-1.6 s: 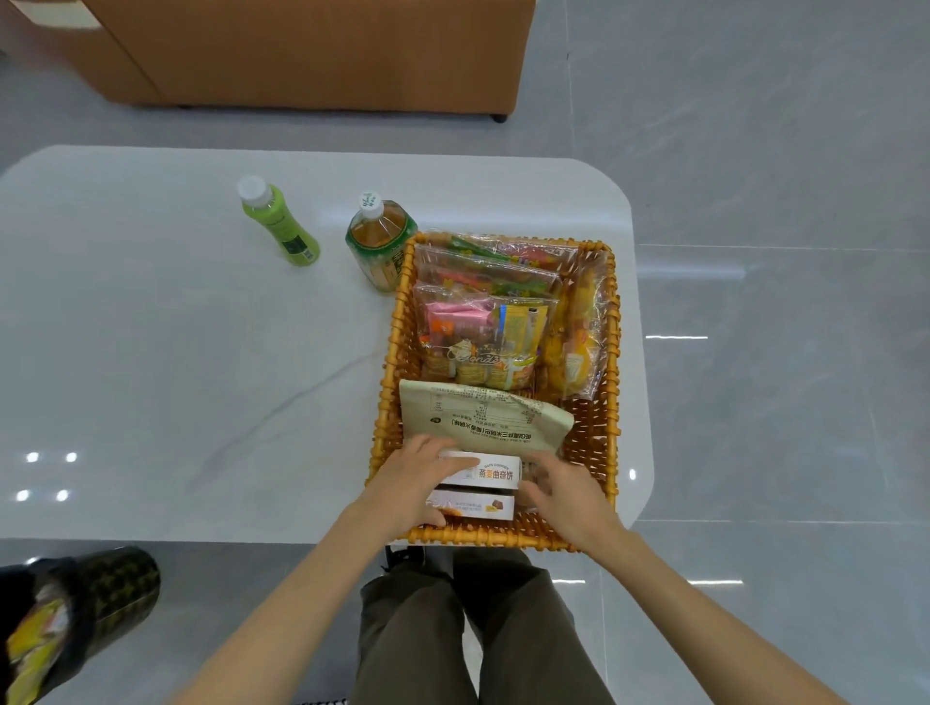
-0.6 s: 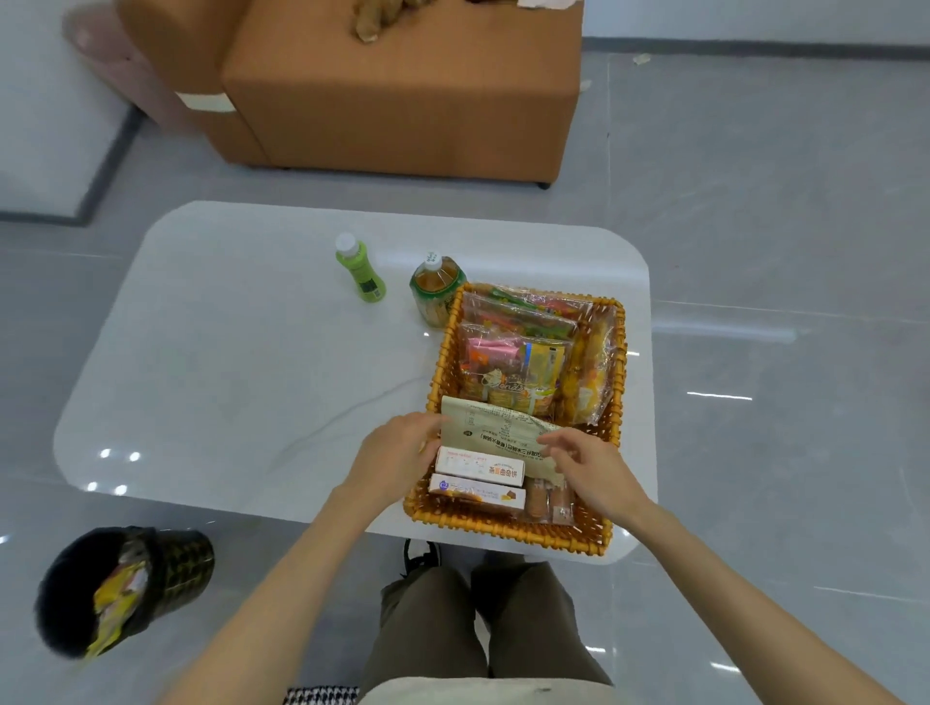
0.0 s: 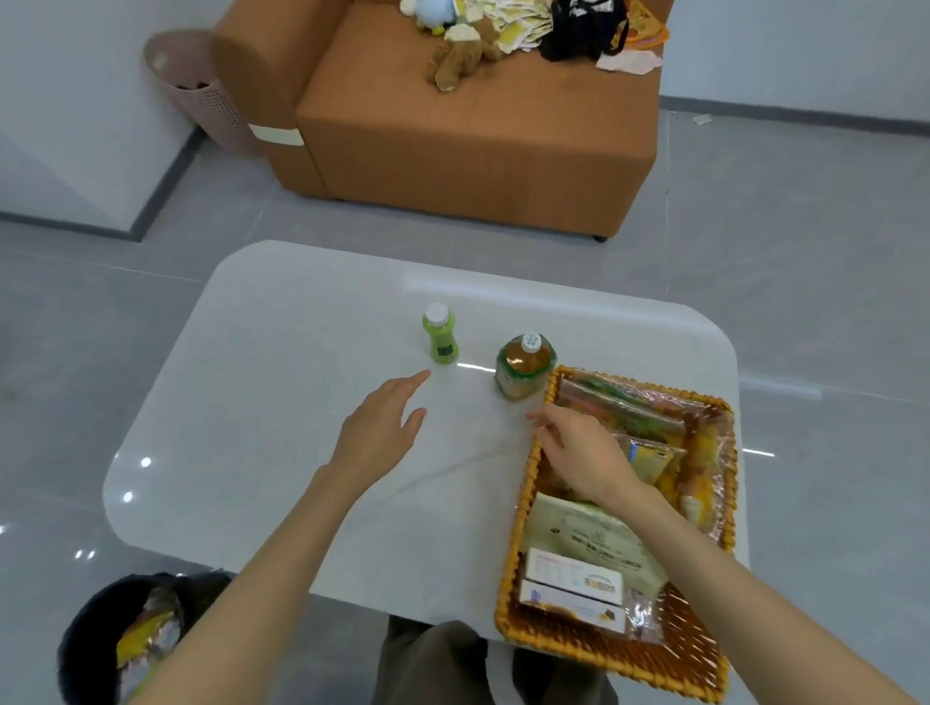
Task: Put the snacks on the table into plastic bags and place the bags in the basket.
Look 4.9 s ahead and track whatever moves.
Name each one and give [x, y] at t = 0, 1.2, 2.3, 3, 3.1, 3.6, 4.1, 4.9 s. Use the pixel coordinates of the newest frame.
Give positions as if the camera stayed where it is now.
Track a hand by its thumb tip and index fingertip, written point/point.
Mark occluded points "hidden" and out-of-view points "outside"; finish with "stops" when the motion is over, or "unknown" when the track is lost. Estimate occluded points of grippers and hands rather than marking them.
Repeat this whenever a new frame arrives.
light green bottle with white cap: [440, 336] [461, 355] [720, 585] [716, 559] [712, 550] [701, 543] [694, 538] [730, 528]
pale green snack pouch: [593, 541] [593, 541] [593, 541] [590, 536] [591, 537] [592, 533] [596, 532] [644, 522]
left hand: [421, 402]/[426, 364] [435, 320]/[444, 308] [622, 538]/[638, 530] [618, 515]/[627, 514] [617, 512]/[626, 513] [611, 519]/[621, 501] [592, 510]/[614, 482] [537, 541]/[527, 508]
right hand: [540, 426]/[525, 408] [451, 371]/[468, 331] [719, 586]/[769, 550] [697, 557]/[754, 548] [697, 549]/[752, 540] [687, 548]/[726, 515] [679, 550]/[714, 512] [715, 605]/[743, 567]

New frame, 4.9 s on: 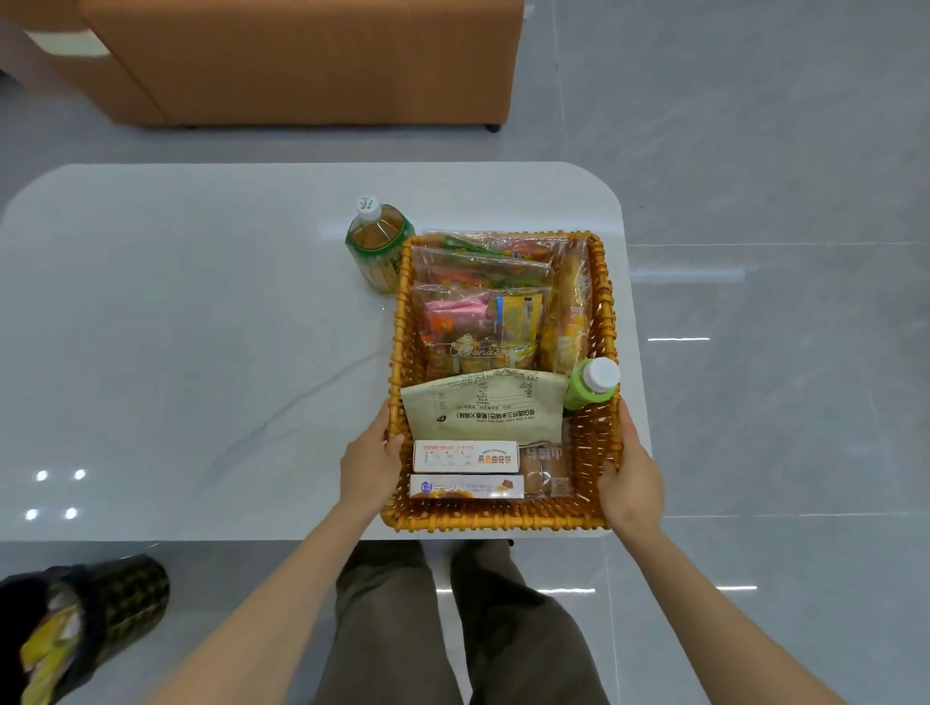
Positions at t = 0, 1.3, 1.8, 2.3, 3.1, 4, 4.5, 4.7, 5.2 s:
amber tea bottle with green label: [379, 244] [379, 244] [379, 244] [379, 244] [379, 244] [384, 240] [387, 241] [407, 193] [522, 132]
orange wicker basket: [503, 381] [547, 370] [545, 362] stops
left hand: [406, 425]/[395, 394] [464, 368]/[457, 311] [551, 315]/[554, 218] [852, 300]/[793, 201] [639, 120]/[576, 112] [424, 213]/[385, 232] [405, 217]/[364, 230] [424, 169]/[375, 176] [562, 115]/[511, 121]
right hand: [598, 444]/[623, 400] [671, 419]/[664, 374] [803, 369]/[792, 291] outside [825, 47]/[764, 23] [391, 180]/[358, 179] [390, 184]/[369, 193] [419, 135]/[399, 145] [555, 58]/[538, 75]

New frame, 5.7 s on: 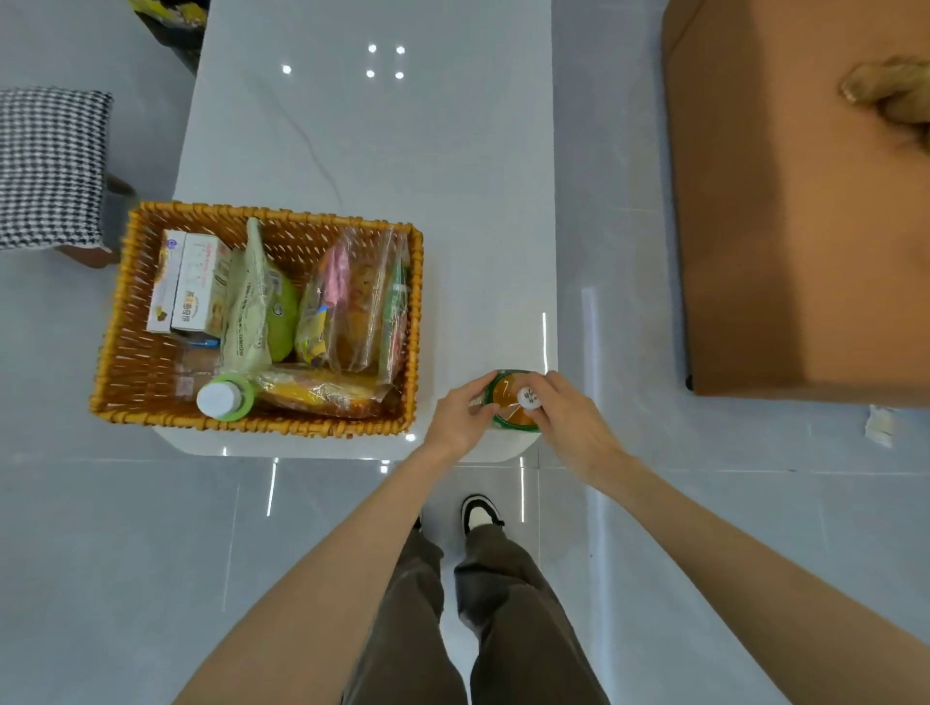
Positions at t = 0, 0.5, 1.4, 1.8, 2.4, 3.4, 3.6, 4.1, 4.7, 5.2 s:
orange wicker basket: [264, 320] [264, 320] [276, 323] [279, 319] [282, 335] [271, 336] stops
left hand: [493, 407]/[494, 374] [490, 419]/[494, 386] [319, 434]/[317, 437] [321, 420]/[313, 429] [331, 435]/[318, 435] [110, 525]/[124, 499] outside outside outside outside
right hand: [529, 403]/[516, 381] [530, 422]/[513, 392] [411, 430]/[385, 408] [398, 424]/[386, 423] [414, 440]/[403, 440] [242, 495]/[215, 459] [93, 502]/[77, 458] outside outside outside

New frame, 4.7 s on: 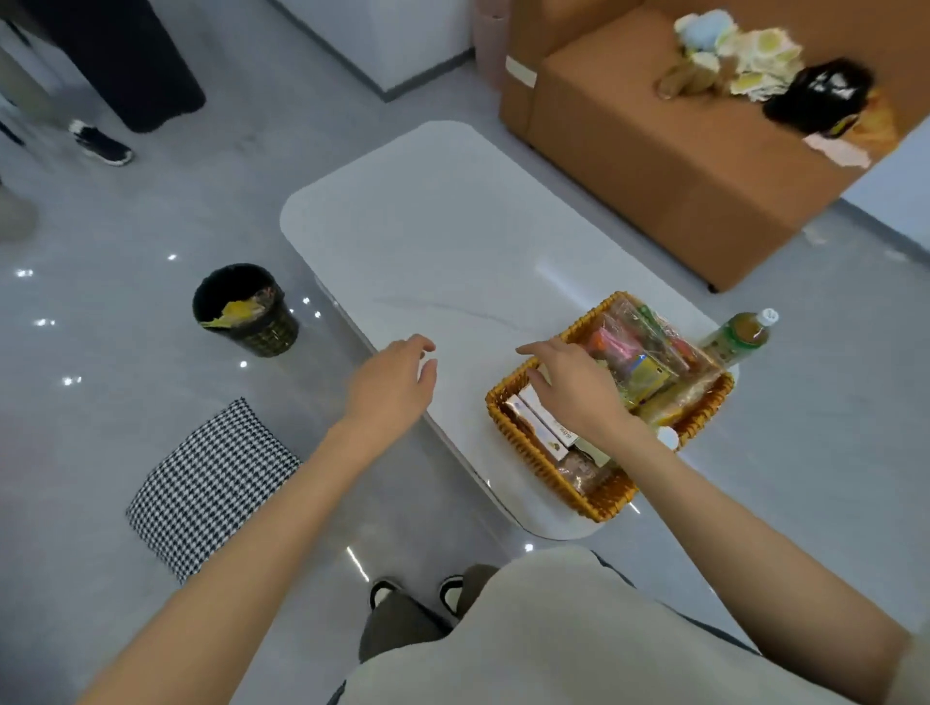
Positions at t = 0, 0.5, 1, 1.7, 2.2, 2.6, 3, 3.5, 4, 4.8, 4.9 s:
pale green snack pouch: [580, 396] [580, 396] [580, 396] [580, 396] [580, 396] [580, 396] [580, 396] [580, 396] [587, 387] [628, 360] [628, 360]
clear bag of green and red snacks: [670, 333] [670, 333] [670, 333] [670, 333] [660, 334] [646, 331] [662, 326] stops
left hand: [429, 354]/[429, 340] [495, 327]/[507, 318] [601, 304]/[605, 300] [617, 324]/[619, 333] [649, 303]/[664, 294] [628, 297]/[632, 306] [622, 335]/[633, 327] [601, 324]/[610, 322] [573, 360]/[574, 365] [636, 371]/[671, 351] [620, 371]/[666, 355]
right hand: [535, 365]/[521, 342] [565, 405]/[570, 382] [654, 354]/[660, 338] [658, 364]/[647, 364] [696, 346]/[695, 342] [680, 341]/[673, 338] [642, 362]/[649, 350] [652, 380]/[651, 368] [628, 417]/[622, 402] [653, 411]/[678, 386] [658, 425]/[682, 393]

